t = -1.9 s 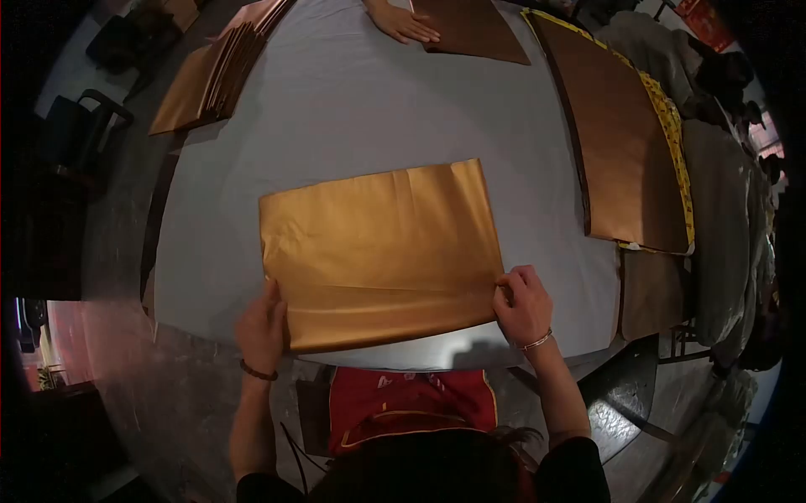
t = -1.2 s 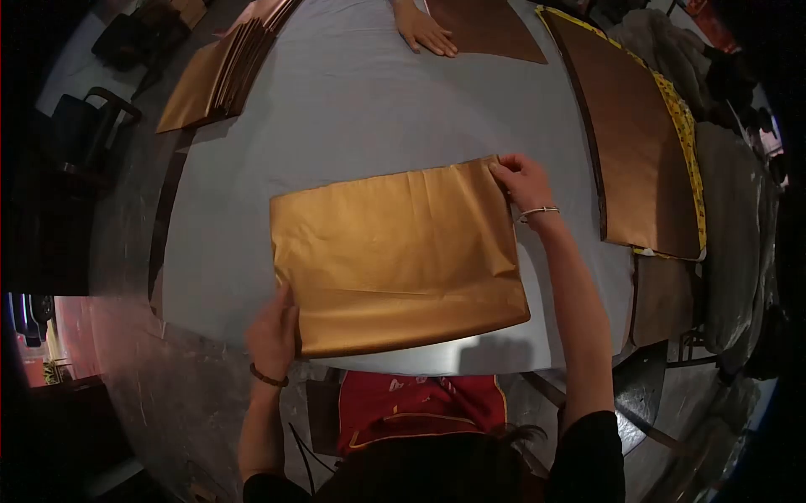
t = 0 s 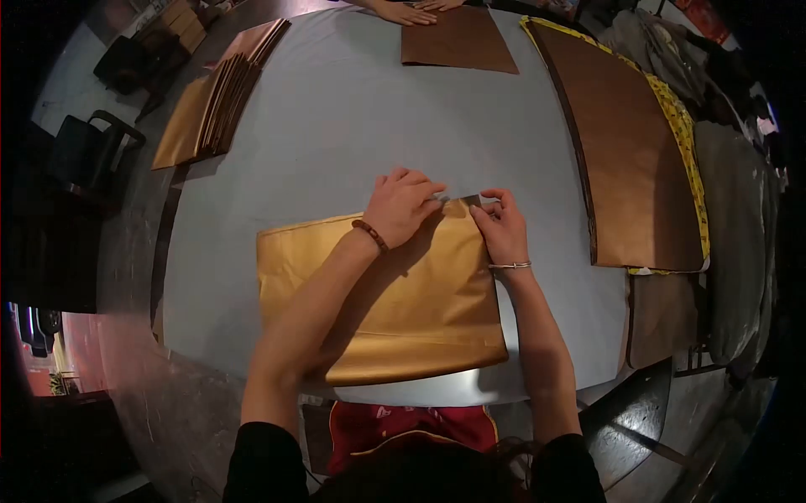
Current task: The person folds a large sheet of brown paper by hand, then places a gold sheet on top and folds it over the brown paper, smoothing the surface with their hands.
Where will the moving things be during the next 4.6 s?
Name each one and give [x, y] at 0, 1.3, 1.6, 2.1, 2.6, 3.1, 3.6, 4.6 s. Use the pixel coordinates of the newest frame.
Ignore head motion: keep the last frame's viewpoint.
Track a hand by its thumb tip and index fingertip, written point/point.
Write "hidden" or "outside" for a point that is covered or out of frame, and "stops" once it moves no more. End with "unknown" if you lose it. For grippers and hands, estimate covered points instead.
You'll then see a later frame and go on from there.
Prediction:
folded gold paper sheet: [382, 293] [409, 298] [410, 298] [410, 297] [427, 297] [408, 298] [407, 299] [401, 304]
left hand: [434, 199]/[439, 187] [479, 213]/[476, 213] stops
right hand: [475, 208]/[482, 197] [496, 244]/[499, 229] [496, 243]/[498, 230] [495, 245]/[497, 233] [491, 242]/[494, 235] [512, 337]/[518, 313] [490, 383]/[497, 355] [483, 338]/[494, 326]

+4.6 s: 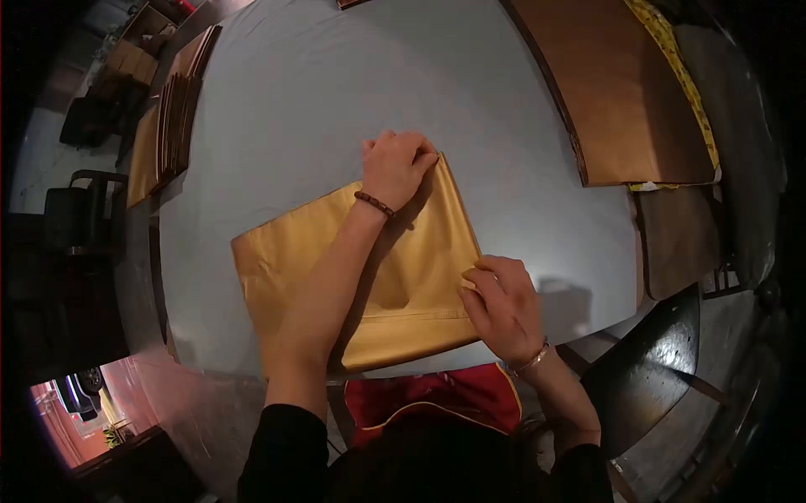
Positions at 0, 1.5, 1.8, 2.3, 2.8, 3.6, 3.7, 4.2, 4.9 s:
folded gold paper sheet: [365, 272] [346, 275] [343, 279] [334, 284] [323, 283] [336, 276] [337, 276] [337, 282] [334, 296]
left hand: [431, 155]/[428, 158] [350, 185]/[355, 181] [309, 203]/[314, 198] [258, 230]/[261, 225] [229, 238]/[227, 230] [309, 303]/[284, 265] [302, 305]/[276, 269] [347, 293]/[315, 242] [365, 315]/[334, 272]
right hand: [463, 293]/[472, 278] [387, 262]/[379, 207] [377, 259]/[378, 207] [378, 259]/[363, 207] [377, 258]/[367, 208] [385, 256]/[372, 205] stops

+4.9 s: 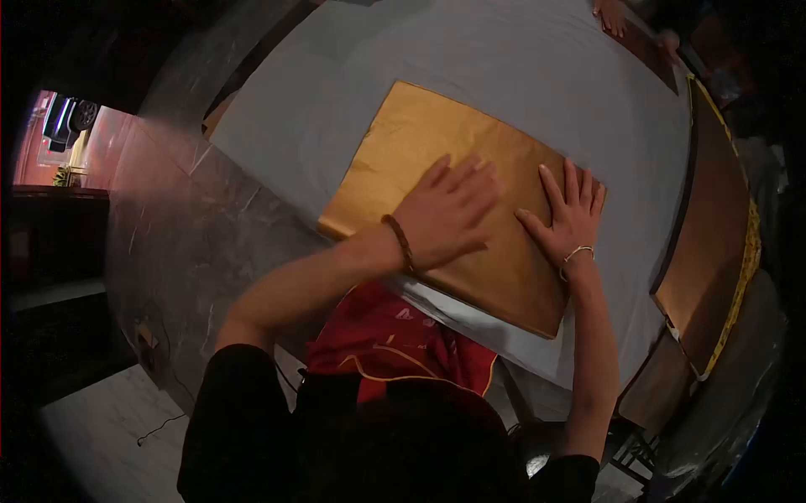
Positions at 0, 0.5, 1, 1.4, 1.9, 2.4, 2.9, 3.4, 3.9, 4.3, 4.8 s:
folded gold paper sheet: [461, 204] [460, 205] [460, 206] [460, 203] [489, 214] [483, 216] [478, 211] [477, 210] [466, 197] [456, 189] [469, 191]
left hand: [486, 241]/[495, 188] [478, 318]/[506, 273] [442, 236]/[445, 191] [465, 242]/[476, 202] [459, 240]/[478, 204] [465, 242]/[478, 204] [465, 243]/[477, 204] [463, 242]/[477, 202] [463, 242]/[474, 200] [462, 244]/[471, 200] [393, 205]/[374, 156]
right hand: [521, 212]/[544, 170] [521, 212]/[546, 169] [522, 214]/[546, 169] [534, 208]/[561, 165] [423, 269]/[465, 232] [516, 322]/[565, 312] [495, 266]/[531, 228] [572, 238]/[609, 213] [491, 282]/[511, 242] [478, 291]/[510, 240] [473, 297]/[509, 241]

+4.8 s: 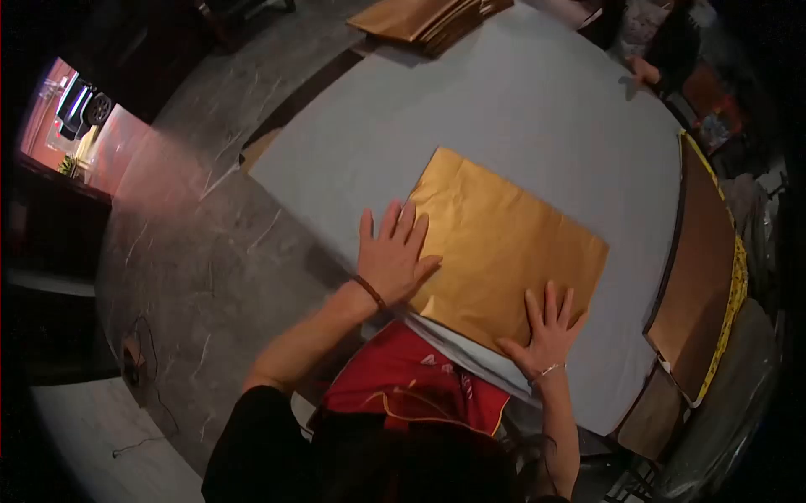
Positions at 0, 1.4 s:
folded gold paper sheet: [500, 251] [513, 268]
left hand: [435, 260]/[422, 214] [491, 377]/[531, 339]

